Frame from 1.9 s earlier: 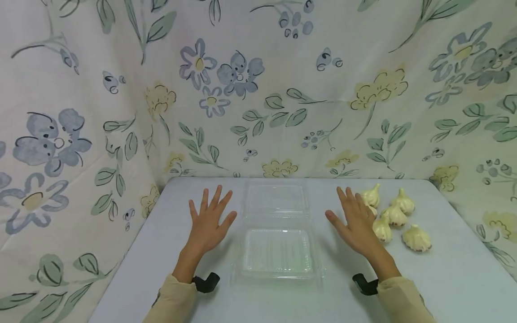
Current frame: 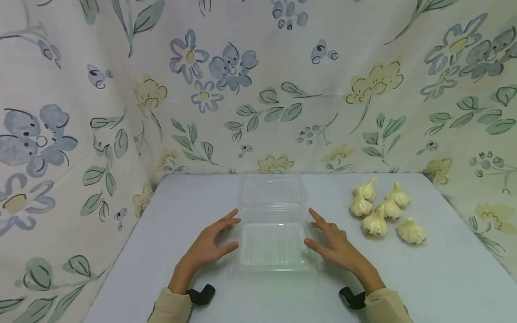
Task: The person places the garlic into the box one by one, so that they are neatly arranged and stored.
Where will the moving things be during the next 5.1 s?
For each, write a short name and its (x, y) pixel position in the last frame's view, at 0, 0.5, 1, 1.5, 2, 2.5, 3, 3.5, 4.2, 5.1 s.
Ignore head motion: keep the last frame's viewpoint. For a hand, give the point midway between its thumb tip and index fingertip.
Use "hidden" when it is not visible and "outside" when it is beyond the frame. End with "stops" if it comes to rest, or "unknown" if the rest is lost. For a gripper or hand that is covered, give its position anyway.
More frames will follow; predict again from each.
white garlic bulb: (374, 224) (374, 224) (374, 224) (374, 224) (374, 224) (374, 224) (374, 224) (369, 219) (342, 223) (326, 198)
right hand: (308, 226) (317, 218) (349, 208) (381, 210) (382, 219) (376, 221) (376, 221) (371, 218) (354, 213) (356, 208)

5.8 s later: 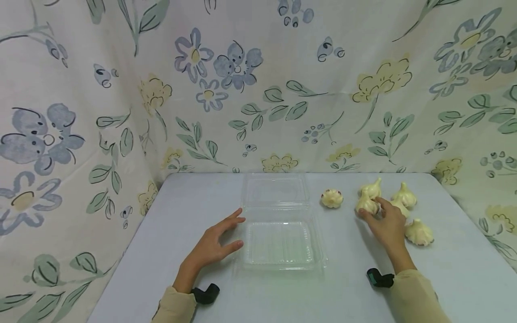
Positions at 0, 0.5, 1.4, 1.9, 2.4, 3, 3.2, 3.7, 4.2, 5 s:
white garlic bulb: (366, 206) (366, 206) (366, 206) (360, 200) (341, 193) (313, 198) (305, 200) (288, 208) (271, 216) (260, 225)
right hand: (369, 205) (367, 205) (366, 205) (360, 198) (342, 193) (313, 199) (304, 202) (286, 210) (268, 218) (256, 228)

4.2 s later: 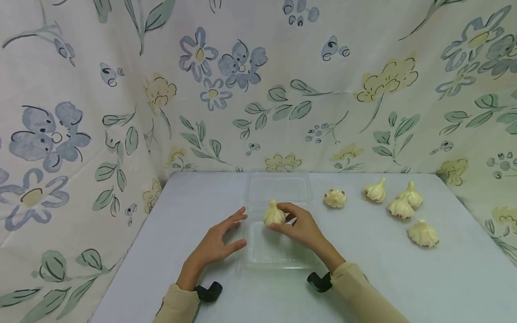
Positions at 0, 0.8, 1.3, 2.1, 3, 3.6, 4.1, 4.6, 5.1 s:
white garlic bulb: (274, 215) (263, 224) stops
right hand: (271, 218) (259, 227) (259, 229) (259, 228) (260, 227) (267, 222) (279, 218) (296, 211) (312, 211)

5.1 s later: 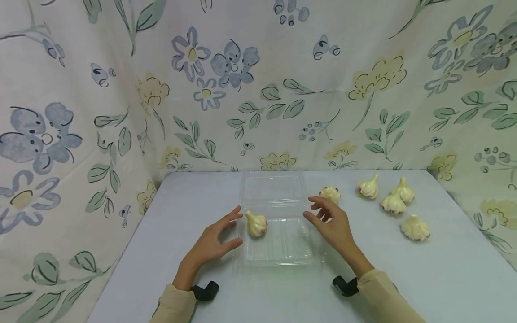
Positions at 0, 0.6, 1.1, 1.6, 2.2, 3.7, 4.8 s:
white garlic bulb: (414, 228) (414, 228) (414, 228) (414, 228) (414, 228) (410, 223) (371, 209)
right hand: (306, 209) (326, 212) (348, 210) (378, 208) (408, 209) (410, 222) (372, 207)

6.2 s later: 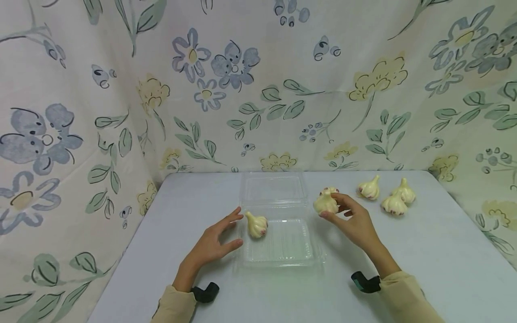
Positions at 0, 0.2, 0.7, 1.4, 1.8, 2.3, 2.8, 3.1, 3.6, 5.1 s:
white garlic bulb: (326, 205) (320, 206) (301, 212) (281, 229) (271, 241) (265, 248) (261, 249) (258, 248) stops
right hand: (326, 205) (320, 206) (299, 212) (277, 232) (267, 243) (261, 249) (257, 251) (254, 250) (251, 249) (273, 234)

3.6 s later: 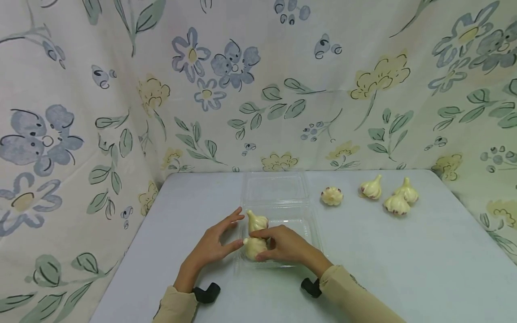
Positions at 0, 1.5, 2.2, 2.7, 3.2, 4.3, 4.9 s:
right hand: (251, 249) (273, 234) (296, 219) (320, 211) (342, 207) (392, 201) (409, 200)

